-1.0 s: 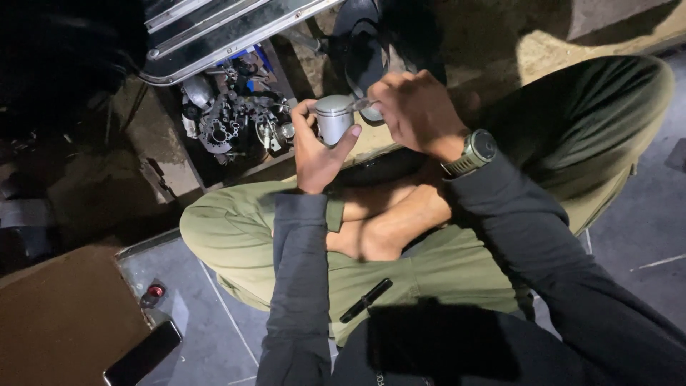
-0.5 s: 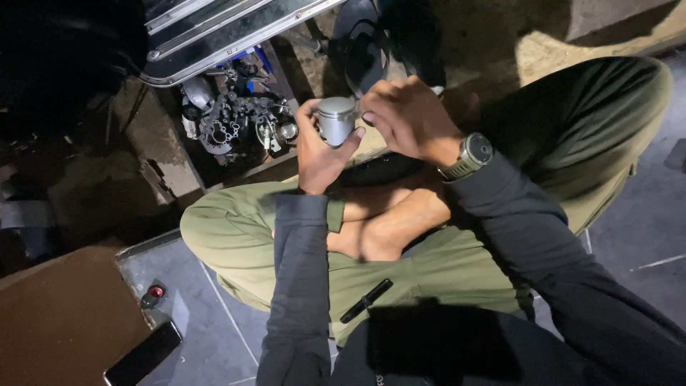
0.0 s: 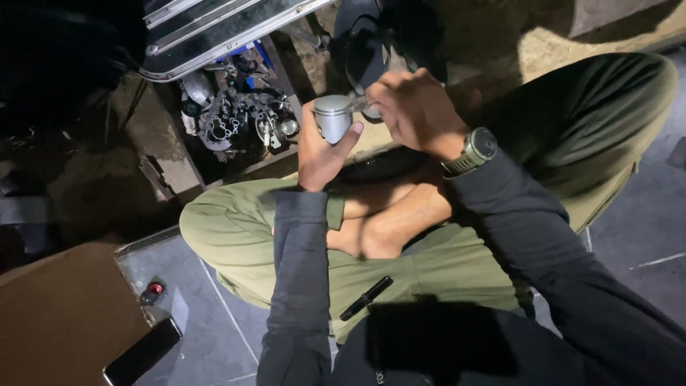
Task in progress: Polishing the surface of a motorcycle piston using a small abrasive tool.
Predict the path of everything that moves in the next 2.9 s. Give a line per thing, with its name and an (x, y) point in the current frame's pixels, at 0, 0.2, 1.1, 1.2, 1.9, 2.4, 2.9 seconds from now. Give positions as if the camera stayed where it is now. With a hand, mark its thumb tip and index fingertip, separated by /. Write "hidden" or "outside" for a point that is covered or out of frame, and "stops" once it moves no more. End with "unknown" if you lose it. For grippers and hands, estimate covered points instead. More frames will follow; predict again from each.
left hand: (357, 128)/(330, 104) (338, 122)/(328, 100) (322, 127)/(324, 98) (324, 128)/(327, 100) (337, 130)/(330, 96) (332, 127)/(322, 93) (343, 133)/(330, 97)
right hand: (384, 108)/(379, 100) (372, 112)/(369, 103) (381, 105)/(379, 99) (370, 115)/(366, 108) (371, 112)/(367, 107) (381, 105)/(380, 98) (374, 117)/(369, 111)

